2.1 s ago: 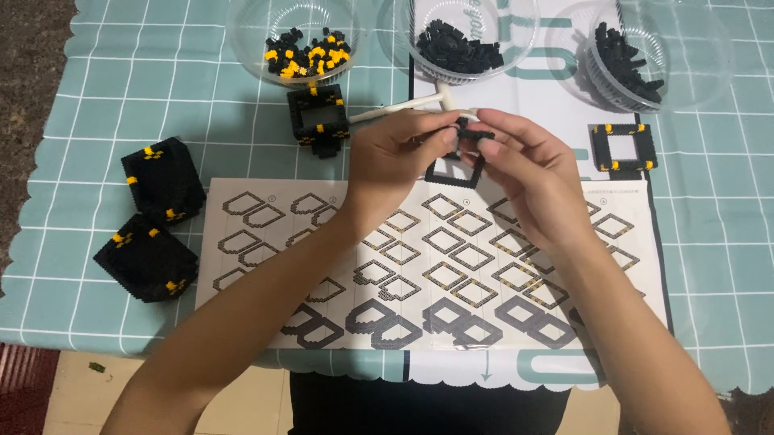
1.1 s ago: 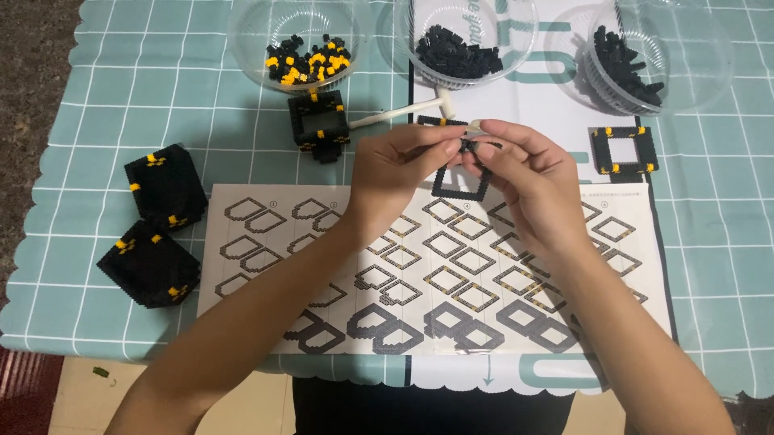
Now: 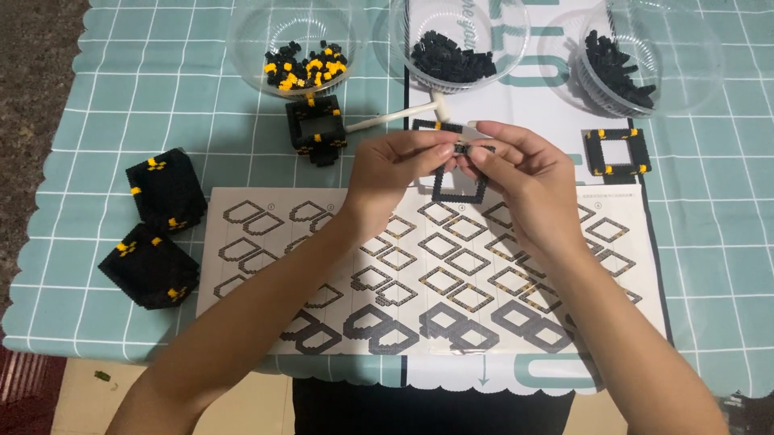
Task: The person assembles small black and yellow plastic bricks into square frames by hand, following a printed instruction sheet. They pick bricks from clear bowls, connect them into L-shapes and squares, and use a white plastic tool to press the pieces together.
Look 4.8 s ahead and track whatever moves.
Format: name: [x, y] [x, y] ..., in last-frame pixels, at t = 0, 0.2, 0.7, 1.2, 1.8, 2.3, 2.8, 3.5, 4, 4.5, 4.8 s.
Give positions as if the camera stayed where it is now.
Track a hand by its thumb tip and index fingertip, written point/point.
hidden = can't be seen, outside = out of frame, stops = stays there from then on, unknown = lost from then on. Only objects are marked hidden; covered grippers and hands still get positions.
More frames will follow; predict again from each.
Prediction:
black square brick frame: [461, 174] [476, 171] [496, 160] [497, 146] [497, 145] [496, 149] [490, 147] [489, 140] [487, 143] [472, 153] [476, 152]
small white plastic mallet: [403, 115] [403, 115] [421, 113] [452, 132] [457, 122] [459, 116] [458, 127] [439, 112] [398, 107] [384, 124] [384, 124]
left hand: [447, 146]/[455, 135] [429, 129]/[436, 118] [393, 131]/[409, 113] [417, 155]/[443, 129] [417, 150]/[444, 120] [419, 139]/[443, 108] [415, 145]/[446, 119] [411, 124]/[429, 102] [383, 113]/[388, 95] [439, 142]/[449, 126] [451, 154]/[457, 130]
right hand: [473, 154]/[479, 128] [483, 151]/[491, 129] [465, 188]/[526, 118] [495, 179]/[514, 118] [497, 179]/[511, 119] [506, 179]/[522, 103] [504, 181]/[515, 112] [495, 179]/[513, 117] [497, 175]/[515, 106] [503, 165]/[515, 87] [507, 159]/[513, 89]

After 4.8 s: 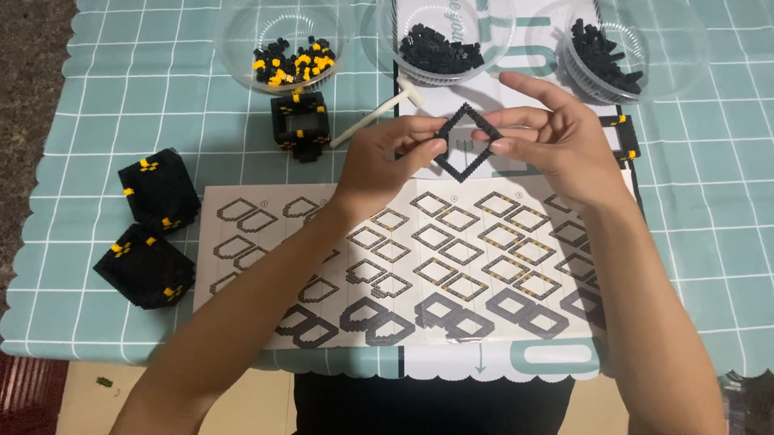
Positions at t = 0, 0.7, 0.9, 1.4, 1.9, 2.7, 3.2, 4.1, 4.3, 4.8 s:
black square brick frame: [466, 143] [469, 137] [465, 129] [459, 129] [456, 130] [442, 130] [438, 134] [421, 124] [414, 116] [417, 116]
left hand: [441, 145]/[446, 121] [442, 151]/[445, 110] [438, 149]/[438, 96] [428, 133]/[427, 87] [428, 133]/[431, 103] [438, 162]/[442, 97] [434, 161]/[445, 103] [423, 154]/[426, 96] [411, 143]/[414, 84] [417, 143]/[417, 88]
right hand: [496, 148]/[500, 79] [504, 139]/[503, 84] [499, 140]/[500, 89] [488, 154]/[485, 102] [480, 159]/[477, 106] [465, 160]/[465, 104] [453, 168]/[464, 108] [456, 142]/[458, 107] [445, 158]/[449, 114] [431, 171]/[436, 119]

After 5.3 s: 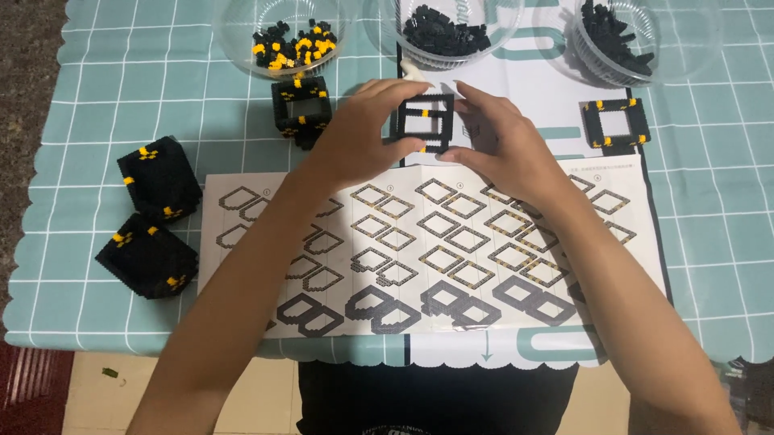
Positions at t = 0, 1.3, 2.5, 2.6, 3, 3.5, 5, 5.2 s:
black square brick frame: [426, 118] [422, 128] [448, 114] [456, 106] [462, 106] [466, 101] [461, 108] [457, 112]
black square frame with yellow marks: [424, 130] [422, 131] [448, 117] [456, 108] [462, 108] [465, 104] [460, 110] [457, 113]
small white plastic mallet: [408, 74] [408, 74] [381, 96] [383, 91] [426, 93] [428, 100] [438, 105] [447, 123]
left hand: [419, 139]/[425, 84] [419, 149]/[424, 94] [393, 110]/[390, 79] [380, 119]/[377, 86] [398, 118]/[401, 120] [395, 124]/[398, 121] [398, 136]/[405, 115] [402, 151]/[414, 126]
right hand: [445, 159]/[461, 84] [444, 158]/[446, 101] [467, 133]/[467, 91] [479, 128]/[478, 89] [485, 125]/[484, 87] [487, 122]/[488, 82] [472, 133]/[470, 99] [472, 130]/[471, 113]

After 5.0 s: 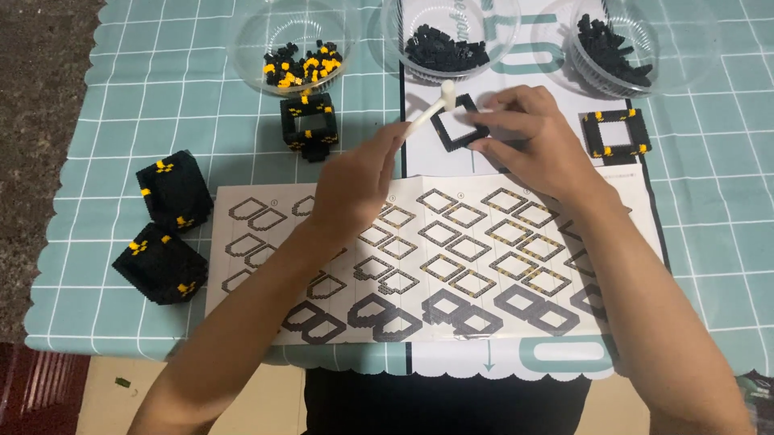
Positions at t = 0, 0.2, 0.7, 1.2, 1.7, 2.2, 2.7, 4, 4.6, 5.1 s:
black square brick frame: [460, 122] [456, 125] [459, 119] [460, 120] [456, 123] [455, 124] [453, 127] [447, 128] [449, 129] [444, 153]
black square frame with yellow marks: [460, 123] [456, 126] [459, 120] [460, 121] [456, 124] [455, 125] [453, 128] [447, 129] [449, 132] [444, 154]
small white plastic mallet: [423, 117] [430, 132] [437, 144] [439, 132] [445, 139] [437, 148] [424, 146] [440, 139] [412, 109] [419, 113]
left hand: [399, 148]/[406, 129] [403, 163]/[414, 139] [407, 170]/[421, 146] [407, 167]/[418, 139] [412, 172]/[429, 143] [403, 173]/[425, 144] [396, 169]/[415, 143] [407, 175]/[422, 144] [384, 146]/[399, 116] [386, 150]/[402, 119]
right hand: [471, 145]/[468, 113] [471, 143]/[470, 126] [479, 145]/[473, 126] [486, 145]/[476, 123] [482, 135]/[471, 132] [482, 137]/[468, 124] [474, 141]/[471, 128] [487, 155]/[469, 128] [471, 139]/[469, 133] [469, 157]/[457, 140]

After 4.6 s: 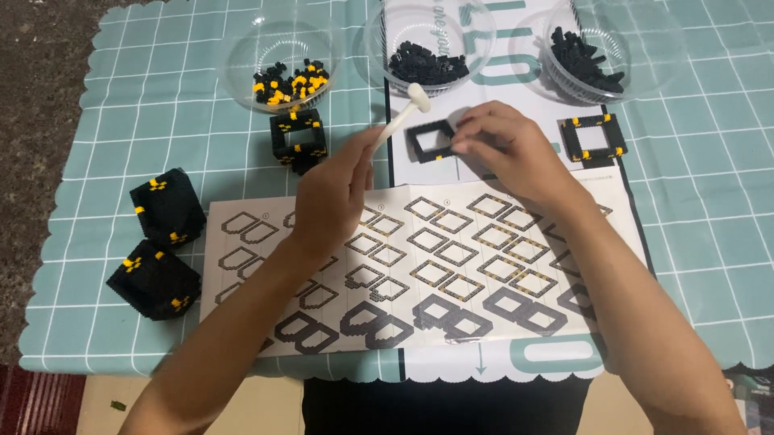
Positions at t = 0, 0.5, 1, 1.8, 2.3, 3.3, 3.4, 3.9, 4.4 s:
black square brick frame: [432, 140] [428, 162] [427, 145] [450, 141] [436, 134] [423, 158] [424, 155] [431, 149] [433, 147]
black square frame with yellow marks: [432, 143] [428, 163] [427, 147] [450, 144] [436, 137] [423, 159] [424, 156] [431, 150] [433, 148]
small white plastic mallet: [395, 122] [402, 125] [400, 124] [412, 142] [406, 133] [400, 146] [398, 139] [389, 151] [387, 147]
left hand: [369, 158]/[382, 129] [372, 161]/[385, 132] [371, 163]/[384, 130] [380, 173]/[396, 147] [376, 171]/[389, 144] [373, 172]/[386, 145] [369, 171]/[383, 143] [367, 178]/[377, 161] [367, 168]/[373, 157]
right hand: [453, 148]/[451, 143] [451, 166]/[439, 150] [446, 161]/[441, 149] [457, 158]/[450, 134] [449, 167]/[442, 128] [449, 176]/[434, 149] [450, 171]/[437, 150] [450, 166]/[442, 137] [452, 168]/[442, 140]

